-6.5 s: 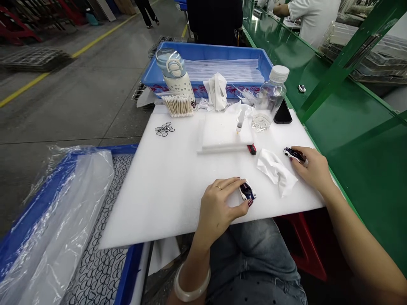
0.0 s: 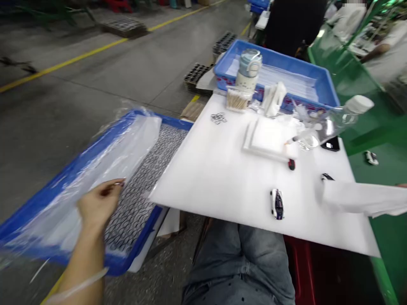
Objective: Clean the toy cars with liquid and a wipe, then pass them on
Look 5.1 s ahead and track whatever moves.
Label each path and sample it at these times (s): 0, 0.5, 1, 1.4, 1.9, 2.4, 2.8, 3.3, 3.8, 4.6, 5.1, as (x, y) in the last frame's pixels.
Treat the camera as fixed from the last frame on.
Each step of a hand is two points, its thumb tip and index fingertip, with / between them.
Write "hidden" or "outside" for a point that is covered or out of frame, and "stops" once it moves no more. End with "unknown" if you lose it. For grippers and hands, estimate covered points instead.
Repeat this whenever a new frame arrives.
white cleaning wipe: (341, 137) (361, 101) (358, 145) (344, 150) (339, 111) (286, 198) (267, 205) (261, 199) (284, 208) (286, 214) (285, 214)
clear plastic bottle with white cap: (331, 124) (323, 129) (351, 123) (372, 126) (328, 132) (334, 127) stops
left hand: (127, 178)/(127, 181) (237, 189)/(232, 192) (223, 185)/(225, 185) (224, 186)/(223, 193) (266, 200)/(258, 192) (274, 203)/(268, 197) (274, 207)/(266, 199) (279, 207)/(270, 200) (278, 212)/(285, 208) (276, 208)/(280, 197) (275, 208)/(281, 197)

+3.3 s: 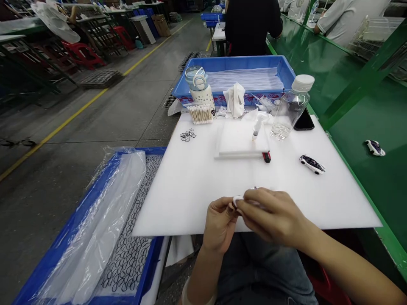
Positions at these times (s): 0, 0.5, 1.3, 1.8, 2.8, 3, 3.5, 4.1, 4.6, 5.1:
white and black toy car: (254, 189) (254, 189) (258, 201) (258, 201) (258, 202) (260, 206) (260, 207) (259, 202) (349, 167) (374, 186)
white and black toy car: (375, 147) (375, 147) (375, 147) (375, 147) (375, 147) (375, 147) (375, 147) (375, 147) (375, 147) outside
white cleaning wipe: (238, 201) (274, 201) (276, 206) (276, 205) (284, 210) (280, 211) (274, 222) (303, 163) stops
left hand: (239, 207)/(236, 201) (256, 208)/(260, 203) (256, 205)/(257, 193) (255, 205)/(258, 193) (260, 216)/(266, 184) (263, 213)/(263, 196) (247, 205)/(261, 195) (251, 201)/(261, 192) (251, 205)/(253, 190) (254, 209)/(258, 199)
right hand: (248, 211)/(243, 209) (276, 198)/(269, 200) (267, 203)/(266, 203) (267, 203)/(266, 204) (279, 206)/(274, 205) (278, 214)/(272, 209) (268, 224)/(262, 220) (271, 206)/(269, 200) (340, 173)/(349, 156) outside

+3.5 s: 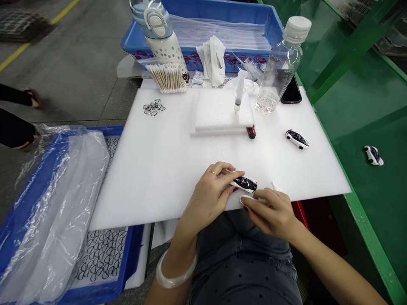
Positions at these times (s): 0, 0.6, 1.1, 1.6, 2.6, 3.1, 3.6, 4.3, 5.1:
white and black toy car: (244, 184) (244, 179) (331, 140) (347, 158) hidden hidden hidden hidden hidden
white and black toy car: (373, 156) (373, 156) (373, 156) (403, 169) (247, 191) (247, 188) (245, 187) (246, 174) (250, 174)
white cleaning wipe: (258, 197) (290, 136) stops
plastic syringe: (239, 91) (239, 91) (239, 91) (239, 91) (258, 96) (233, 70) (242, 83) (292, 140) (293, 141)
left hand: (230, 183)/(245, 172) (234, 179)/(245, 170) (234, 183)/(236, 168) (237, 187)/(241, 177) (254, 193)/(251, 168) (254, 196)/(251, 172) (252, 191)/(251, 170) (251, 178)/(249, 167) (250, 178)/(249, 167)
right hand: (252, 200)/(246, 197) (255, 183)/(253, 176) (323, 146)/(334, 129) (377, 175)/(396, 170) (247, 93)/(243, 107) (218, 78)/(225, 101) (222, 89)/(220, 99) (335, 120)/(288, 156) (334, 119)/(288, 157)

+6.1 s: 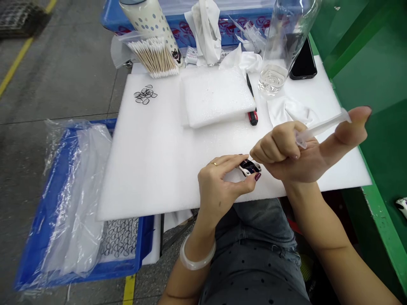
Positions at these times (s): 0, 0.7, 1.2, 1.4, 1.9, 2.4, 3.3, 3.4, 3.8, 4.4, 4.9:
white and black toy car: (250, 168) (244, 174) (237, 160) stops
white cleaning wipe: (291, 112) (291, 112) (305, 113) (291, 181) (259, 198) (343, 104) outside (399, 16) outside outside outside
clear plastic bottle with white cap: (286, 41) (286, 41) (286, 41) (286, 41) (286, 41) (286, 41) outside outside outside (375, 3) (283, 23)
plastic syringe: (310, 133) (231, 64) stops
left hand: (252, 172)/(250, 158) (242, 180)/(248, 159) (235, 167)/(238, 147) (262, 151)/(263, 138) (256, 138)/(250, 164) (203, 146)/(204, 139) (201, 168)/(210, 169) (180, 179)/(190, 177) (106, 197)/(114, 204) (108, 198)/(116, 197) (135, 171)/(151, 165)
right hand: (378, 94)/(296, 155) (252, 18)/(241, 53) (304, 85)/(306, 102) (282, 137)/(283, 150) (288, 161)/(276, 173) outside/(388, 74) outside outside unknown

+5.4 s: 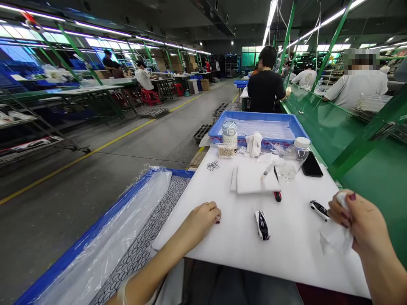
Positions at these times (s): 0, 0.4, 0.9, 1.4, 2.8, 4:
white cleaning wipe: (337, 230) (320, 244) (261, 228) (276, 235) (275, 228) (272, 234)
left hand: (212, 216)/(217, 222) (250, 228)/(250, 223) (257, 231)/(256, 226) (260, 234)/(258, 229) (259, 225)/(261, 216) (256, 229)/(266, 220)
right hand: (346, 193)/(346, 213) (302, 231)/(307, 236) (268, 236)/(262, 232) (280, 238)/(274, 238) (268, 224)/(269, 227) (276, 239)/(270, 234)

